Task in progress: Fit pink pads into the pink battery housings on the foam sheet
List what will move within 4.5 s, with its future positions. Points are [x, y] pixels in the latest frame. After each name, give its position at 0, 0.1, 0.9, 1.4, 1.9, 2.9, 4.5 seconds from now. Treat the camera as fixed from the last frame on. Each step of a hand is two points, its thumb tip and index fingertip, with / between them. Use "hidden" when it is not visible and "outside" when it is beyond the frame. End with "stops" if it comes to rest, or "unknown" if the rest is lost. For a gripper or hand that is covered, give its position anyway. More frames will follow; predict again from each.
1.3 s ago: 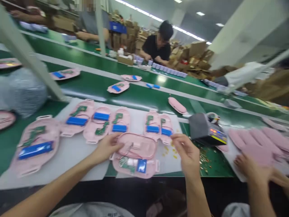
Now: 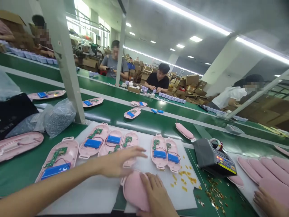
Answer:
pink housing with blue battery: [136, 193] [140, 188] [170, 128] stops
pink oval pad: [137, 190] [140, 187] [170, 126] stops
pink housing with blue battery: [132, 113] [132, 113] [135, 150] [139, 198] [142, 195] stops
pink oval pad: hidden hidden hidden hidden outside [164, 195] [138, 171]
left hand: [128, 171]/[145, 156] [135, 135]/[142, 130] unknown
right hand: outside/[140, 180] [148, 198]/[144, 171] outside unknown

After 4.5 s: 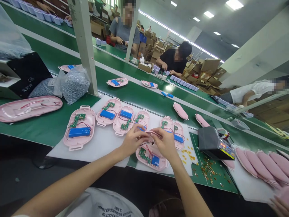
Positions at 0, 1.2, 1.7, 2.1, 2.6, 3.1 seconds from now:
pink oval pad: [150, 141] hidden [159, 143] [149, 140] [148, 140] [149, 145]
right hand: [152, 134]/[148, 133] [239, 154]/[228, 153] [206, 148]/[201, 150] [150, 136]/[149, 140] [148, 137]/[153, 137] [152, 139]/[153, 137]

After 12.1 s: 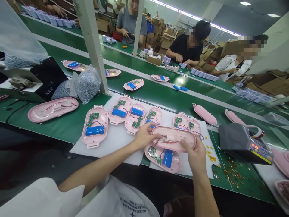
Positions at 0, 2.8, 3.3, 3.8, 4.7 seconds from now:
pink oval pad: [173, 139] hidden [156, 137] [161, 138] [164, 138]
right hand: [182, 138]/[187, 132] [237, 165]/[233, 158] [256, 155]/[254, 158] [168, 132]/[165, 136] [159, 132]/[159, 135]

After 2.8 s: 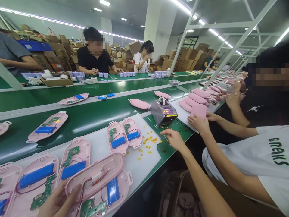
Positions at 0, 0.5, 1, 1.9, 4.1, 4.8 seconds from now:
pink oval pad: hidden [96, 178] [105, 171] [113, 164] [124, 108] [124, 108]
pink housing with blue battery: [47, 127] [47, 127] [47, 127] [47, 127] hidden [117, 201]
right hand: [166, 136]/[163, 133] [169, 120]/[170, 122] [72, 187]/[77, 190] [78, 184]/[83, 186] outside unknown

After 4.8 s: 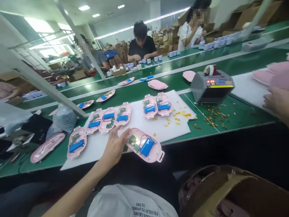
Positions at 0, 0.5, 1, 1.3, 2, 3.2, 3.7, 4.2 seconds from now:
pink housing with blue battery: [144, 145] [133, 142] [116, 140] [122, 139] [132, 141] stops
pink oval pad: hidden [165, 153] [135, 138] [135, 133] [119, 125] hidden [122, 123] [124, 124]
left hand: [126, 137]/[130, 129] [123, 136]/[124, 141] [108, 136]/[109, 137] [110, 128]/[112, 130] [114, 123]/[116, 123] unknown

